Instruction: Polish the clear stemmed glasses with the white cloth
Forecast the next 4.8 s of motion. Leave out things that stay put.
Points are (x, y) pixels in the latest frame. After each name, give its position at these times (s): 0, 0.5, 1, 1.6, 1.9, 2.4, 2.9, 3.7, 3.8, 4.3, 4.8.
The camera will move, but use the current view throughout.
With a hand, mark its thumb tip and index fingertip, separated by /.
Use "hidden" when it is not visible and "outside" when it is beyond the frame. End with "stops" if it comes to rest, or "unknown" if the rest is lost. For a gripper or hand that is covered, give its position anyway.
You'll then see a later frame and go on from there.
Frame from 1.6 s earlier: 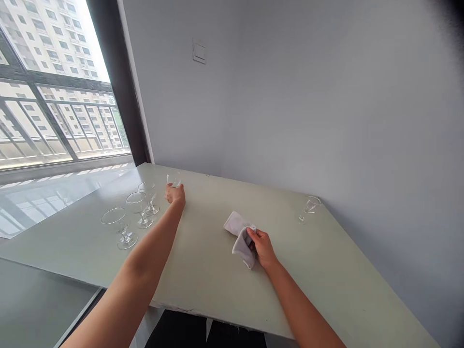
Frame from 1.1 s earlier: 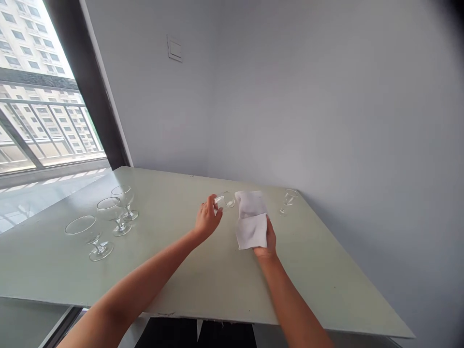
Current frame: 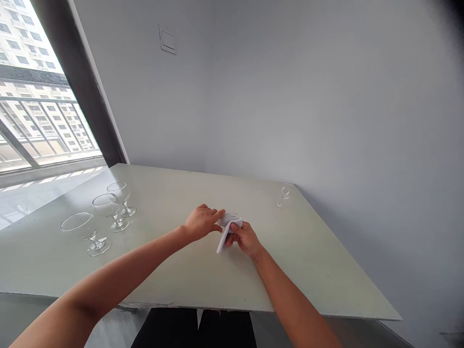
white cloth: (228, 229) (229, 230) (227, 234) (224, 234) (237, 212) (230, 218) (233, 216) (224, 235) (224, 233) (215, 229) (222, 221)
clear stemmed glass: (222, 218) (223, 219) (219, 223) (208, 230) (202, 211) (220, 218) (233, 208) (220, 213) (218, 213) (207, 210) (208, 206)
left hand: (223, 228)/(224, 216) (216, 228)/(221, 217) (215, 230)/(215, 225) (208, 227)/(203, 238) (196, 218)/(199, 215) (213, 230)/(224, 222) (222, 216)/(226, 203) (225, 213)/(224, 208) (223, 213)/(220, 209) (213, 206)/(208, 204) (208, 203)/(213, 201)
right hand: (231, 223)/(227, 231) (235, 219)/(231, 226) (230, 226)/(226, 232) (226, 236)/(221, 238) (233, 226)/(229, 214) (225, 226)/(222, 222) (241, 214)/(231, 211) (226, 225)/(224, 231) (225, 225)/(224, 231) (214, 242)/(206, 231) (229, 223)/(228, 220)

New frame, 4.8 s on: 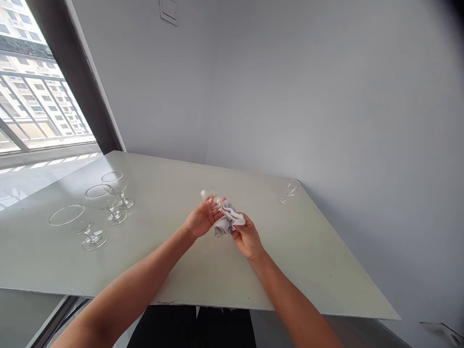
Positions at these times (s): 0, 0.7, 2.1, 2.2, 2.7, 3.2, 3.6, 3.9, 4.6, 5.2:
white cloth: (228, 219) (211, 251) (211, 251) (211, 251) (206, 246) (217, 240) (217, 241) (229, 217) (220, 223) (233, 231)
clear stemmed glass: (212, 202) (215, 201) (276, 190) stops
clear stemmed glass: (117, 189) (117, 189) (117, 189) (117, 189) (117, 189) (127, 190) (166, 192) (194, 190) (216, 207) (224, 216)
left hand: (213, 199)/(217, 197) (223, 210)/(212, 190) (218, 210)/(221, 207) (209, 204)/(210, 198) (144, 191)/(120, 197) (144, 188)/(117, 192) (176, 189)/(165, 187) (200, 196)/(193, 190) (218, 212)/(221, 200) (226, 224)/(223, 220)
right hand: (234, 221)/(233, 217) (226, 219)/(225, 213) (255, 203)/(255, 205) (236, 211)/(236, 212) (208, 233)/(207, 226) (220, 226)/(219, 220) (219, 222)/(225, 228) (242, 207)/(243, 213) (225, 221)/(219, 215) (234, 225)/(231, 228)

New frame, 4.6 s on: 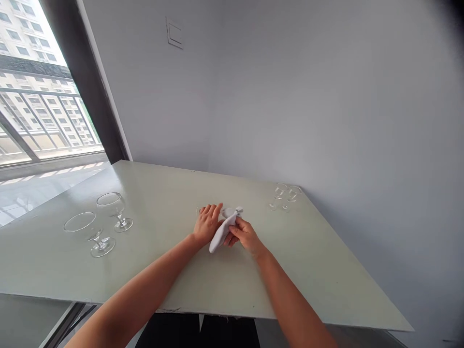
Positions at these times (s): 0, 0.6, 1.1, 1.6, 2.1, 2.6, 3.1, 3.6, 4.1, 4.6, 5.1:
white cloth: (225, 228) (237, 236) (239, 232) (234, 233) (235, 232) (228, 220) (242, 215) (235, 230) (241, 216) (235, 218) (224, 252)
clear stemmed glass: (220, 214) (228, 222) (231, 218) (225, 221) (215, 226) (221, 222) (234, 214) (236, 211) (216, 208) (215, 209) (227, 214)
left hand: (222, 218)/(224, 207) (230, 229)/(227, 226) (227, 226)/(228, 218) (221, 225)/(226, 216) (214, 226)/(216, 226) (212, 230)/(225, 212) (228, 218)/(229, 207) (233, 213)/(233, 207) (218, 206)/(218, 208) (217, 206)/(215, 205) (233, 223)/(222, 203)
right hand: (229, 227)/(223, 221) (238, 231)/(235, 234) (242, 224)/(237, 226) (236, 225)/(231, 228) (236, 234)/(234, 236) (219, 235)/(212, 228) (249, 211)/(238, 209) (239, 216)/(231, 219) (243, 215)/(236, 221) (241, 217)/(232, 220) (233, 222)/(233, 217)

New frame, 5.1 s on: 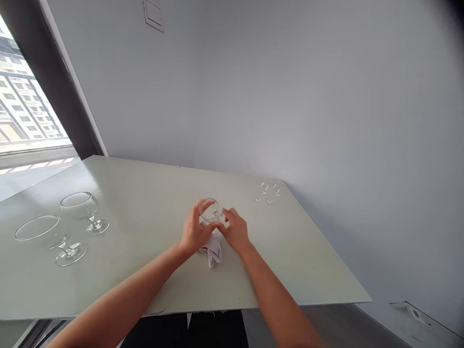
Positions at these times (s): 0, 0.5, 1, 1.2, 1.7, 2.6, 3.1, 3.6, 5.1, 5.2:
white cloth: (213, 248) (213, 248) (213, 248) (213, 248) (213, 248) (210, 238) (202, 224) (206, 225) (214, 226) (212, 226)
clear stemmed glass: (212, 211) (253, 191) stops
clear stemmed glass: (84, 213) (84, 213) (84, 213) (84, 213) (84, 213) (140, 200) (198, 210) (200, 219) (208, 216) (206, 216)
left hand: (219, 220)/(207, 200) (219, 225)/(221, 215) (216, 225)/(219, 218) (205, 216)/(208, 207) (130, 217)/(108, 217) (148, 203)/(142, 200) (196, 214)/(199, 203) (195, 220)/(204, 211) (206, 220)/(208, 212) (206, 219)/(206, 213)
right hand: (219, 219)/(220, 214) (247, 196)/(246, 203) (246, 196)/(246, 198) (247, 201)/(250, 197) (224, 217)/(222, 218) (219, 215)/(219, 215) (214, 208)/(208, 208) (204, 235)/(200, 224) (219, 215)/(216, 217) (216, 220)/(210, 220)

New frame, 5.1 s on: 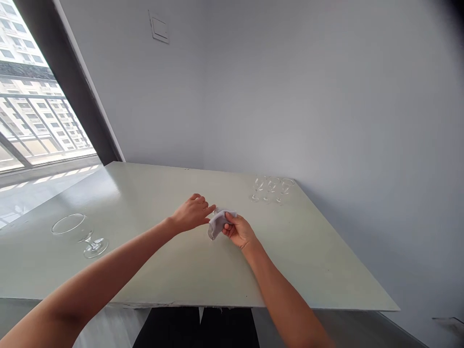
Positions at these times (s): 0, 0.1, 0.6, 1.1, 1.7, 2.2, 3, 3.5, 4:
white cloth: (219, 223) (216, 223) (230, 208) (221, 215) (226, 203) (216, 224) (205, 217) (211, 222) (209, 242)
clear stemmed glass: (212, 214) (211, 214) (199, 209) (211, 215) (224, 202) (213, 205) (199, 204) (200, 203) (205, 206)
left hand: (211, 218)/(214, 210) (211, 217)/(212, 212) (194, 211)/(191, 215) (208, 221)/(200, 225) (218, 214)/(223, 202) (218, 205)/(222, 206) (204, 200)/(208, 206) (204, 202)/(196, 194) (215, 213)/(209, 197)
right hand: (224, 213)/(221, 215) (220, 218)/(216, 218) (228, 216)/(223, 209) (221, 214)/(215, 213) (231, 208)/(223, 206) (223, 212)/(217, 215) (211, 227)/(207, 216) (214, 216)/(208, 224) (212, 215)/(209, 211)

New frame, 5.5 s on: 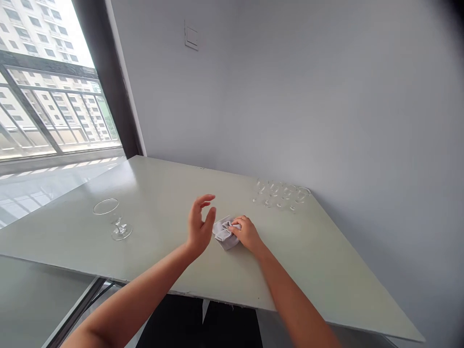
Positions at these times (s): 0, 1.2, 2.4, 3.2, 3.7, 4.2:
white cloth: (227, 233) (232, 240) (231, 232) (233, 237) (233, 230) (250, 210)
clear stemmed glass: (112, 217) (150, 203) (224, 219) (222, 231) (225, 219) (214, 207)
left hand: (213, 208)/(210, 200) (161, 210)/(150, 201) (227, 222)/(233, 212) (224, 232)/(214, 240) (226, 223)/(217, 222) (208, 213)/(199, 220)
right hand: (230, 227)/(230, 226) (238, 222)/(237, 218) (232, 226)/(228, 228) (234, 243)/(230, 245) (233, 235)/(229, 239) (250, 222)/(243, 212)

